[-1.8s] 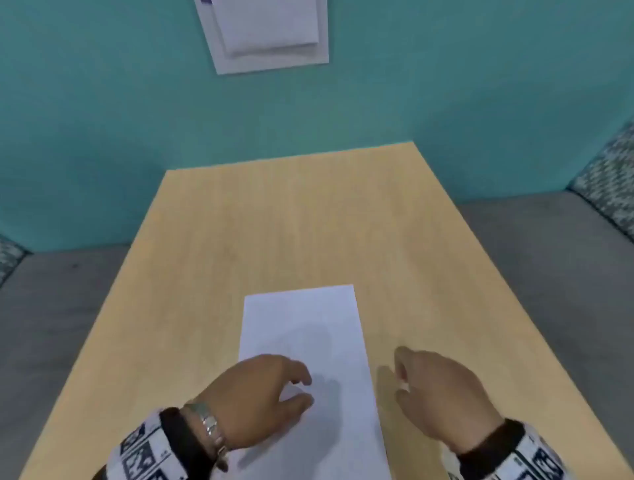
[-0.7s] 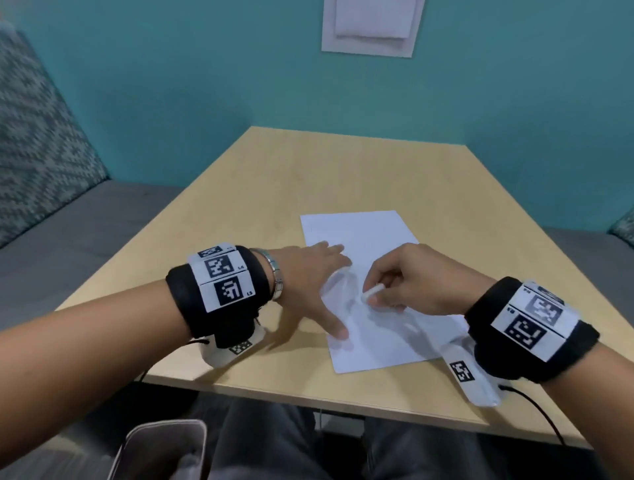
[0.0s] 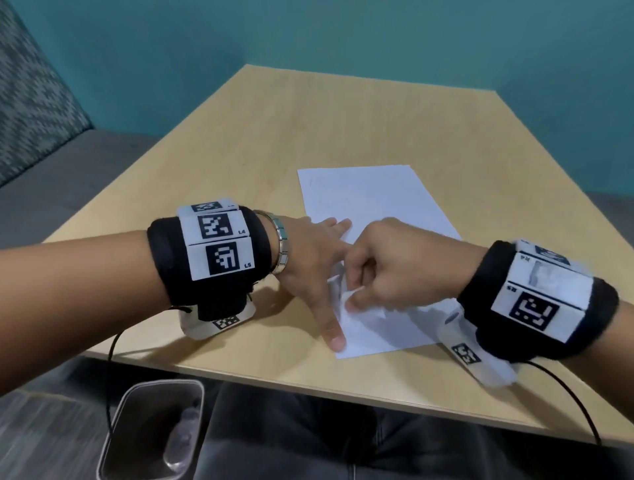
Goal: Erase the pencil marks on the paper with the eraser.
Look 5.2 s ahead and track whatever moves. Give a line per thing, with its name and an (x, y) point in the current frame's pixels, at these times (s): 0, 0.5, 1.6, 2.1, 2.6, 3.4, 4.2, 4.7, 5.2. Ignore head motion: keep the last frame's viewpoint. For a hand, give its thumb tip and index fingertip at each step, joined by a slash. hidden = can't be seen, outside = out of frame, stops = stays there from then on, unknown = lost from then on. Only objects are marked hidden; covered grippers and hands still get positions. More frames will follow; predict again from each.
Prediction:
small white eraser: (350, 295) (351, 292) (363, 297) (373, 276) hidden hidden (386, 267) (413, 280) (389, 299)
left hand: (351, 352)/(373, 294) (351, 355)/(379, 295) (338, 329)/(368, 253) (347, 351)/(388, 261) (348, 356)/(394, 266) (349, 356)/(399, 266) (353, 350)/(402, 252) (389, 338)/(430, 249) (394, 343)/(409, 306)
right hand: (349, 300)/(362, 296) (348, 301)/(358, 299) (363, 308)/(372, 304) (378, 283)/(386, 282) (377, 298)/(387, 295) (384, 321)/(396, 314) (384, 272)/(398, 276) (410, 286)/(415, 283) (388, 299)/(400, 302)

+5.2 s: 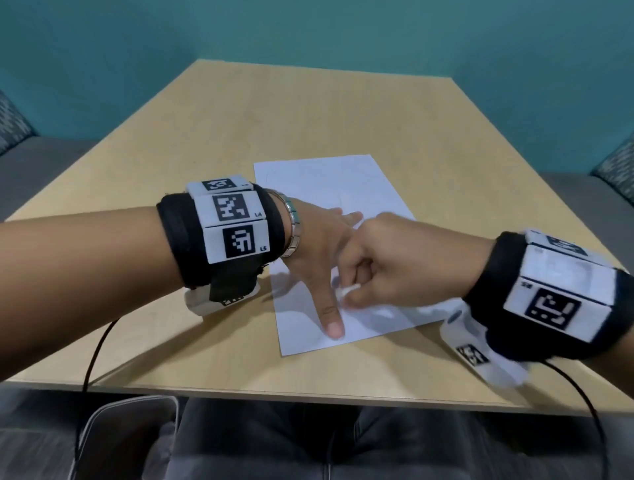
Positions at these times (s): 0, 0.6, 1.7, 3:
small white eraser: (346, 291) (357, 279) hidden hidden
left hand: (351, 336)/(365, 296) (348, 344)/(391, 289) unknown
right hand: (345, 291)/(357, 292) (358, 282)/(370, 283) (377, 286)/(388, 288) (395, 279)/(405, 281)

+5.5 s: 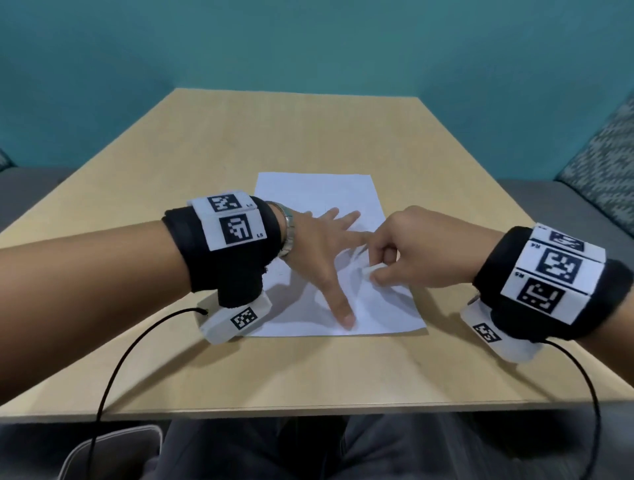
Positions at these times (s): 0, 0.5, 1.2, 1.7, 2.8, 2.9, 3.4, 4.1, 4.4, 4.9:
small white eraser: (371, 270) (363, 266) (370, 274) (375, 279) (357, 269) (347, 293) (369, 299) (382, 277) (380, 293) (372, 287)
left hand: (342, 319)/(358, 241) (356, 333)/(382, 269) (358, 332)/(380, 259) (353, 333)/(383, 255) (347, 334)/(365, 267) (348, 338)/(370, 276) (344, 333)/(388, 261) stops
right hand: (373, 274)/(380, 276) (364, 276)/(372, 278) (366, 290)/(376, 293) (374, 288)/(385, 290) (355, 277)/(365, 280) (350, 295)/(358, 298) (371, 298)/(384, 300) (381, 286)/(390, 287) (380, 297)/(390, 297) (378, 301)/(390, 300)

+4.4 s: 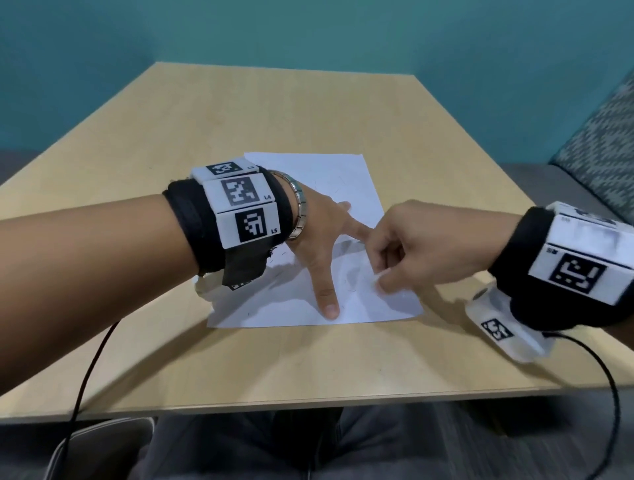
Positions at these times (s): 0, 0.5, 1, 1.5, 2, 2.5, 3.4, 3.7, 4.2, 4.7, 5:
white sheet of paper: (308, 226) (308, 226) (308, 225) (311, 225) (316, 243) stops
small white eraser: (377, 279) (369, 273) (361, 267) (352, 262) (348, 245) (324, 242) (322, 276) hidden hidden hidden hidden
left hand: (338, 320)/(386, 240) (338, 320)/(386, 241) (338, 320)/(384, 242) (325, 319)/(334, 223) (292, 316)/(325, 219) (289, 321)/(332, 231) (291, 322)/(338, 238) (294, 325)/(339, 241) (298, 324)/(342, 238) (297, 322)/(346, 230) (298, 323)/(344, 233)
right hand: (377, 283)/(388, 283) (375, 287)/(388, 287) (372, 292)/(387, 289) (350, 265)/(360, 267) (345, 250)/(356, 251) (323, 252)/(335, 251) (321, 279)/(337, 277) (325, 279)/(339, 278) (334, 280)/(346, 277) (350, 250)/(360, 251) (343, 253)/(354, 255)

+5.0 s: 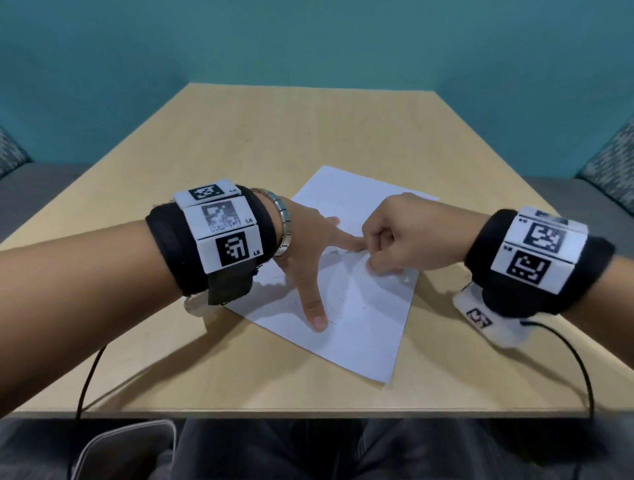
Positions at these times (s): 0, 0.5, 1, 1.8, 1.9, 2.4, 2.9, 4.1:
white sheet of paper: (342, 253) (343, 254) (344, 254) (358, 255) (362, 257) stops
left hand: (330, 333)/(372, 246) (332, 336)/(373, 242) (332, 335)/(375, 240) (321, 322)/(343, 228) (299, 321)/(334, 226) (296, 327)/(345, 243) (293, 324)/(348, 237) (300, 328)/(359, 241)
right hand: (371, 266)/(382, 268) (380, 266)/(393, 268) (382, 272)/(400, 273) (385, 268)/(402, 267) (389, 270)/(406, 270) (333, 266)/(347, 265) (339, 252)/(355, 252) (348, 283)/(363, 281)

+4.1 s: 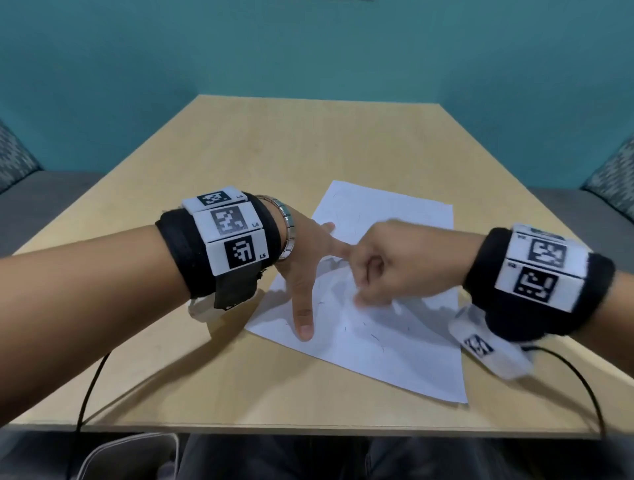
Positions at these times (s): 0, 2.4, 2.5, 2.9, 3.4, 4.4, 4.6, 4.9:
white sheet of paper: (377, 269) (379, 268) (383, 271) (393, 274) stops
small white eraser: hidden (387, 273) (397, 277) (359, 260) (352, 261) (339, 262) (327, 298) (327, 296)
left hand: (311, 341)/(369, 254) (300, 328)/(298, 259) (302, 344)/(351, 255) (301, 335)/(343, 235) (309, 341)/(344, 273) (307, 338)/(343, 236) (306, 338)/(341, 239) (306, 340)/(343, 249)
right hand: (358, 296)/(374, 294) (382, 280)/(395, 274) (392, 284)/(405, 275) (356, 265)/(367, 261) (320, 296)/(333, 292) (333, 262)/(343, 266) (332, 292)/(356, 292) (328, 294)/(352, 287)

